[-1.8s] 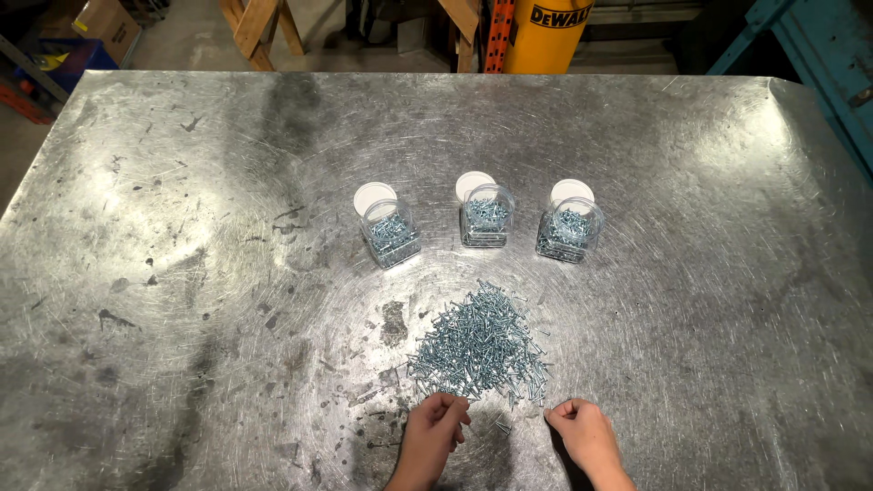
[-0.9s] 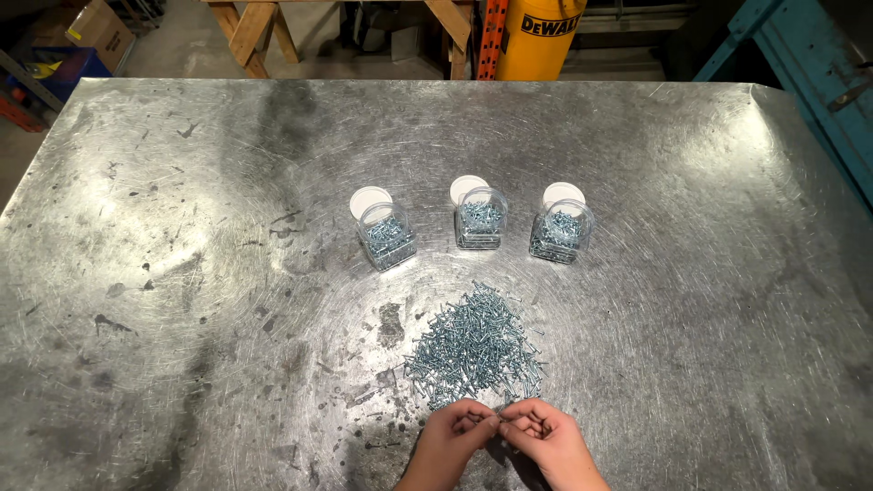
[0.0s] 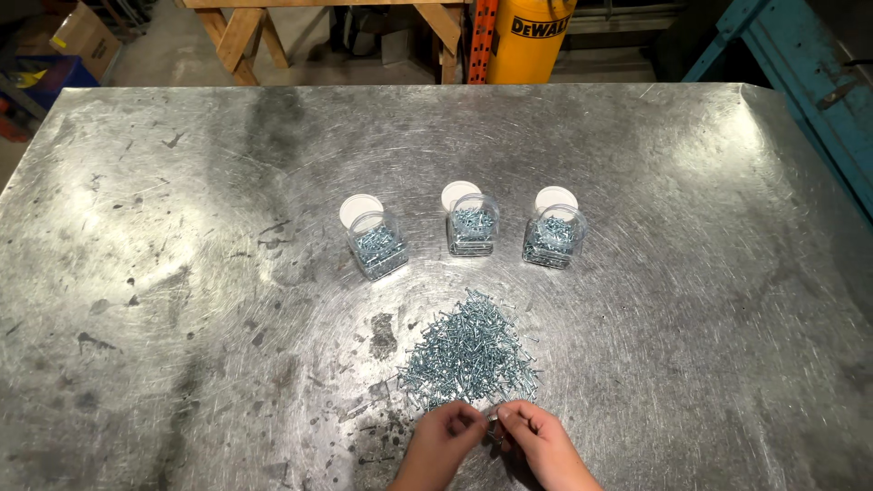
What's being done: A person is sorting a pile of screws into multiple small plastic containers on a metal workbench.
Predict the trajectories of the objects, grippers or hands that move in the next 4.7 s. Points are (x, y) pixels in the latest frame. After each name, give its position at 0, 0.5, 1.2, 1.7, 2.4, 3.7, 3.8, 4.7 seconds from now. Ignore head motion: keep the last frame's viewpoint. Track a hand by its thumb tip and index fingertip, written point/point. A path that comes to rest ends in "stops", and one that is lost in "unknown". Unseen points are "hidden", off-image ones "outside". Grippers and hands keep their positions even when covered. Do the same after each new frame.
small silver screw: (491, 417) (458, 241) hidden hidden hidden hidden hidden hidden
small silver screw: hidden hidden hidden hidden (481, 380) (493, 411) (497, 416) (506, 435)
left hand: (484, 421)/(484, 425) (457, 241)/(459, 249) (449, 211)/(461, 226) (450, 379)/(453, 397) (458, 446)/(452, 462) (488, 416)/(495, 408) (495, 417)/(499, 414) (507, 442)/(504, 439)
right hand: (501, 414)/(493, 420) (513, 416)/(505, 412) (517, 425)/(507, 418) (510, 418)/(510, 414) (479, 384)/(487, 383) (497, 416)/(498, 431) (498, 420)/(500, 438) (510, 438)/(509, 439)

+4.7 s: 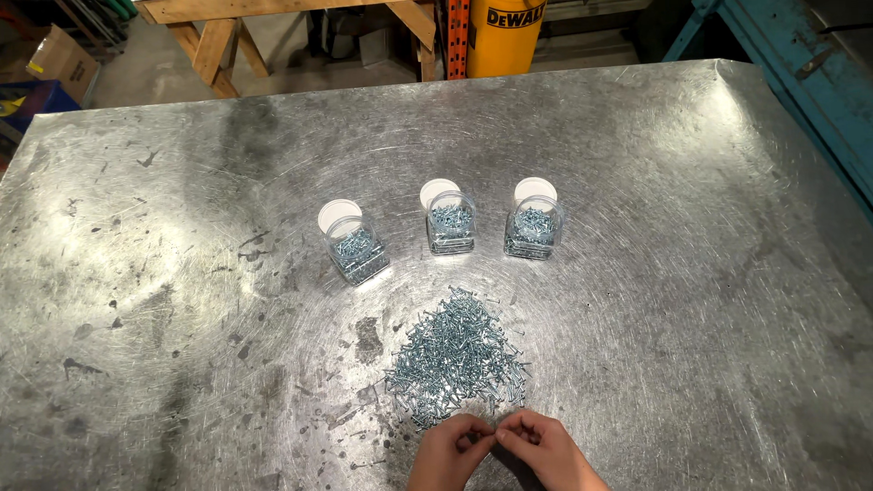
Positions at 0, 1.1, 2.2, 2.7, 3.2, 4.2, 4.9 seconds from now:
small silver screw: (494, 432) (561, 269) hidden hidden hidden hidden hidden
small silver screw: hidden hidden (512, 403) (480, 427) (472, 429) (346, 256) hidden
left hand: (495, 439)/(492, 436) (461, 426)/(465, 428) (471, 441)/(474, 447) (469, 433)/(473, 444) (463, 437)/(466, 450) (345, 254)/(346, 260) (386, 394)/(394, 407)
right hand: (497, 435)/(497, 436) (558, 279)/(554, 272) (517, 404)/(515, 410) (488, 425)/(489, 426) (480, 427)/(480, 434) (491, 421)/(484, 424) (463, 446)/(472, 446)

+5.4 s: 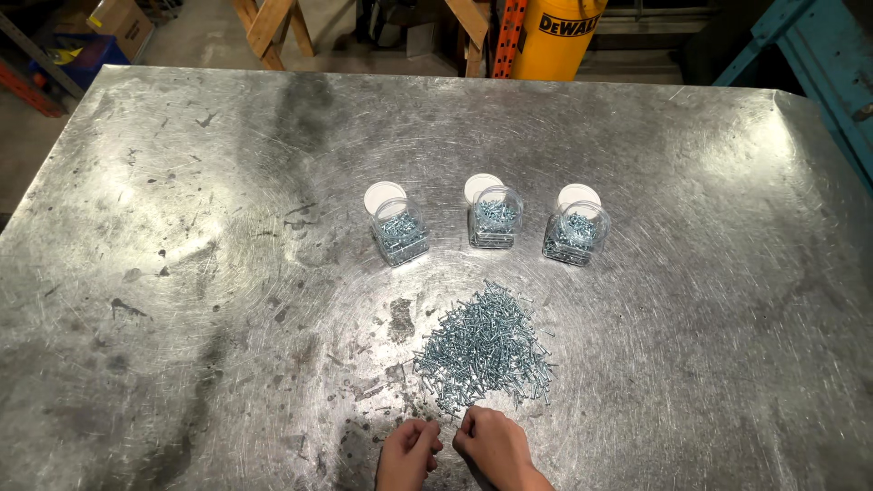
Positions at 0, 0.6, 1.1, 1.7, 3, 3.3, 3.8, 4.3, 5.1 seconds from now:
small silver screw: (460, 426) (469, 423) (474, 418) (520, 258) hidden hidden hidden hidden hidden
small silver screw: hidden hidden hidden hidden hidden hidden (444, 407) (451, 413) (467, 414)
left hand: (437, 423)/(436, 438) (471, 433)/(467, 427) (468, 421)/(466, 421) (447, 418)/(446, 417) (383, 438)/(388, 434) (435, 422)/(431, 416) (430, 412)/(435, 418) (443, 418)/(445, 419) (464, 417)/(463, 414)
right hand: (461, 434)/(466, 439) (476, 425)/(474, 425) (480, 421)/(479, 423) (522, 262)/(518, 264) (489, 433)/(490, 420) (481, 427)/(481, 415) (483, 433)/(481, 422) (466, 427)/(458, 417) (472, 421)/(468, 423)

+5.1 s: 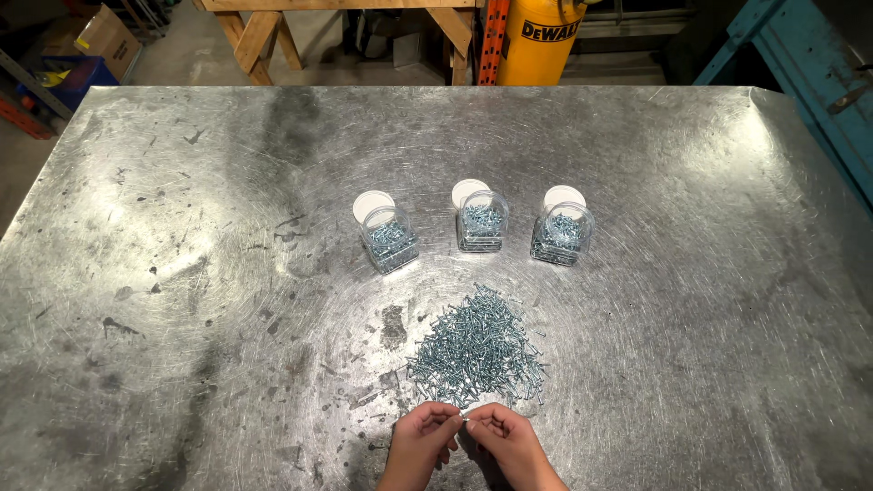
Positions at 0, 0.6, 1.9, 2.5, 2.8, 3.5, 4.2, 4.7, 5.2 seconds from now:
small silver screw: (464, 417) (482, 407) hidden hidden hidden hidden hidden hidden hidden
small silver screw: hidden hidden hidden (525, 396) (525, 397) (501, 404) (478, 424) stops
right hand: (469, 424)/(464, 426) (489, 410)/(486, 414) (542, 382)/(543, 381) (524, 397)/(532, 404) (527, 401)/(533, 401) (507, 411)/(502, 409) (483, 428)/(484, 430) stops

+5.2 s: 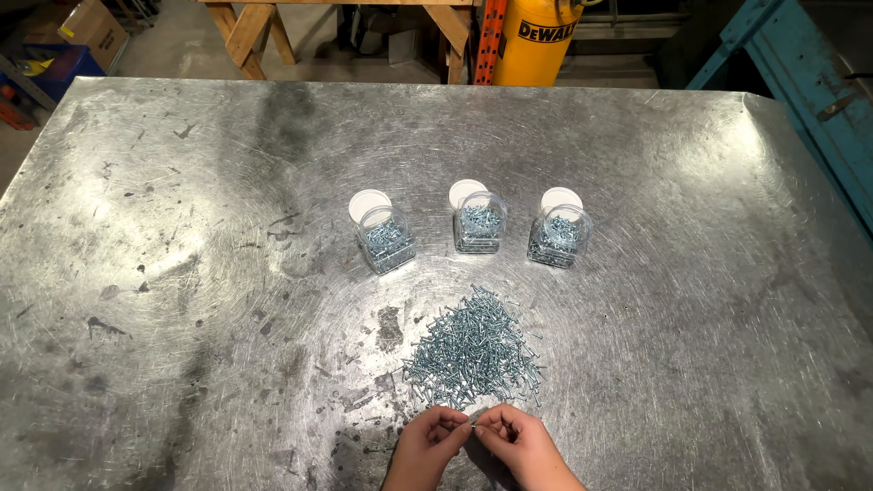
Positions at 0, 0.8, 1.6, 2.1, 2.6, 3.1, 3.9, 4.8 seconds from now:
small silver screw: (472, 424) (448, 409) hidden hidden hidden hidden hidden hidden
small silver screw: hidden hidden hidden hidden (501, 432) (495, 419) (483, 427) (473, 428)
left hand: (467, 427)/(467, 424) (451, 410)/(452, 414) (364, 229)/(371, 246) (409, 380)/(418, 397) (443, 422)/(446, 439) (457, 420)/(461, 426) (461, 416)/(461, 424) (469, 422)/(468, 421)
right hand: (477, 430)/(478, 432) (477, 423)/(468, 412) (508, 433)/(509, 427) (503, 437)/(514, 436) (501, 439)/(509, 436) (495, 432)/(504, 436) (482, 433)/(479, 429) (476, 437)/(471, 434)

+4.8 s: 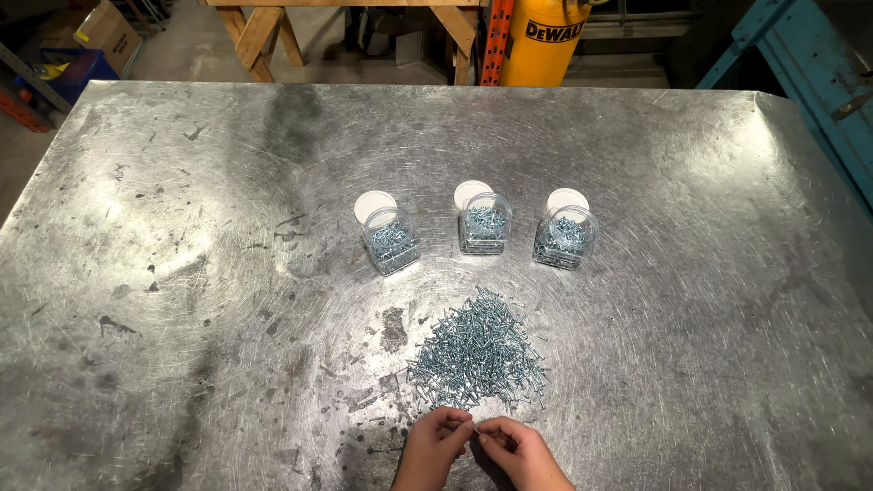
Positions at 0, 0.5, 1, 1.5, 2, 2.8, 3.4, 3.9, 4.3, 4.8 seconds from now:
small silver screw: (476, 430) (477, 440) (482, 422) (509, 289) (499, 211) hidden hidden hidden hidden hidden
small silver screw: hidden hidden hidden hidden hidden (480, 418) (487, 424) (488, 429) (491, 429) (597, 265)
right hand: (480, 439)/(474, 436) (472, 453)/(480, 440) (486, 429)/(479, 418) (511, 292)/(508, 288) (504, 210)/(505, 214) (480, 426)/(479, 424) (493, 426)/(488, 420) (492, 432)/(488, 436) (494, 428)/(497, 438) (598, 268)/(599, 280)

